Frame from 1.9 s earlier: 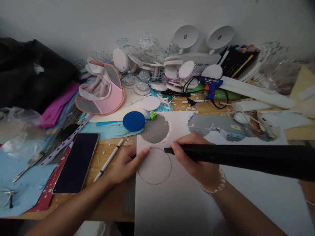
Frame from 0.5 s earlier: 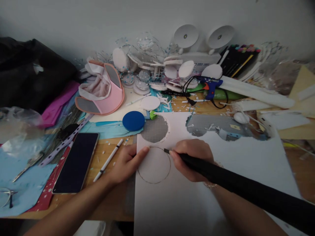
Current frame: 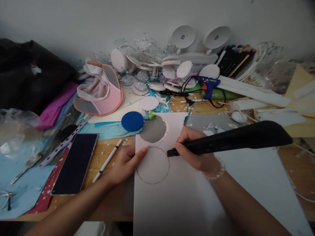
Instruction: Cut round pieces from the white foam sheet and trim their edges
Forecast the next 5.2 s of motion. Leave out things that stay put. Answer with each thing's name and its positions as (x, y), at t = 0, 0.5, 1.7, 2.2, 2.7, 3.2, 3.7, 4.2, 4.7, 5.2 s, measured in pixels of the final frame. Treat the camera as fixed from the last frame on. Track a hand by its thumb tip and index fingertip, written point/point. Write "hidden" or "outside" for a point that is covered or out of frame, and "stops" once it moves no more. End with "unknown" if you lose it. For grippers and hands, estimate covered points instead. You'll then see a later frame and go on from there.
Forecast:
black utility knife: (230, 140) (234, 156) (215, 141) (205, 144) (211, 154) (218, 160) (218, 162) (196, 145) stops
white foam sheet with round cutouts: (212, 181) (211, 180) (212, 179) (201, 176) (204, 175) stops
left hand: (147, 148)/(142, 162) (148, 148)/(143, 160) (149, 149)/(146, 159) (145, 142)/(144, 153) (147, 146)/(147, 157) (149, 148)/(146, 158) stops
right hand: (176, 143)/(184, 150) (171, 149)/(179, 155) (173, 137)/(175, 140) (176, 153)/(174, 150) (179, 160)/(175, 157) (180, 177)/(184, 169) (178, 180)/(183, 170) (172, 171)/(177, 159) (173, 165)/(177, 157) (173, 165)/(178, 158)

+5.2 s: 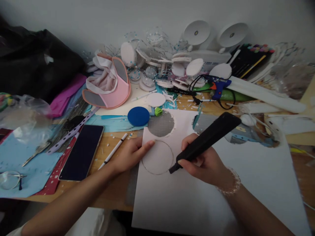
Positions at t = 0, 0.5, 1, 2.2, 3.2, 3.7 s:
black utility knife: (206, 140) (206, 137) (210, 138) (223, 200) (210, 205) (215, 202)
right hand: (179, 161)/(184, 154) (178, 157)/(185, 150) (183, 155)/(187, 147) (186, 170)/(188, 172) (185, 170)/(183, 175) (189, 170)/(185, 171)

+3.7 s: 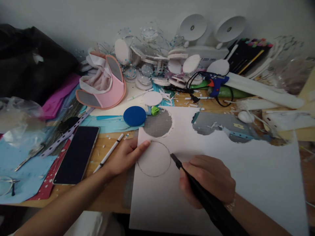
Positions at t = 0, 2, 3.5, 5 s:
black utility knife: (212, 205) (220, 207) (269, 188) (221, 204)
left hand: (150, 142)/(145, 153) (149, 142)/(146, 153) (154, 157)/(158, 153) (152, 150)/(156, 152)
right hand: (185, 172)/(181, 174) (190, 175)/(187, 176) (200, 149)/(204, 151) (181, 166)/(181, 171)

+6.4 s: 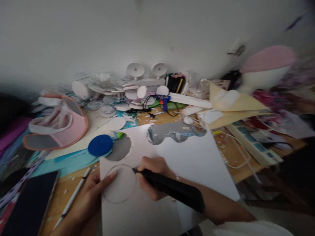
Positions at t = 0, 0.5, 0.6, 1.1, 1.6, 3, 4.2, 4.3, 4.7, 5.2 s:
black utility knife: (164, 198) (158, 191) (164, 194) (165, 205) (162, 206) (162, 205) (166, 203) (166, 198) (167, 201) (169, 198)
white foam sheet with round cutouts: (167, 172) (161, 167) (164, 177) (164, 175) (162, 175) (159, 175) stops
left hand: (119, 174)/(121, 172) (115, 169)/(113, 174) (113, 168)/(113, 172) (107, 168)/(111, 172) (106, 169)/(110, 172) (106, 169)/(109, 176) stops

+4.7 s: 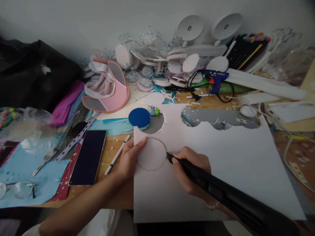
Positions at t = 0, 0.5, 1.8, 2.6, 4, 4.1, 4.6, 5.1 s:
black utility knife: (229, 195) (230, 192) (233, 179) (248, 170) (238, 180) (238, 180) (237, 178) (237, 184)
left hand: (146, 138)/(147, 145) (146, 139)/(147, 144) (146, 138)/(147, 144) (156, 153)/(156, 144) (150, 140)/(149, 144) stops
right hand: (175, 161)/(177, 167) (174, 163)/(180, 169) (176, 160)/(181, 168) (198, 148)/(201, 149) (181, 157)/(186, 155) (181, 157)/(185, 155) (182, 157)/(187, 154) (177, 163)/(178, 157)

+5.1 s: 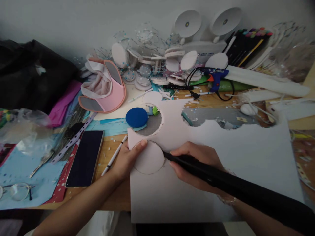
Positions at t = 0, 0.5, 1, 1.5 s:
black utility knife: (235, 187) (227, 197) (213, 204) (211, 202)
right hand: (173, 165)/(174, 158) (178, 171)/(179, 169) (175, 173)/(180, 179) (175, 177)/(183, 183)

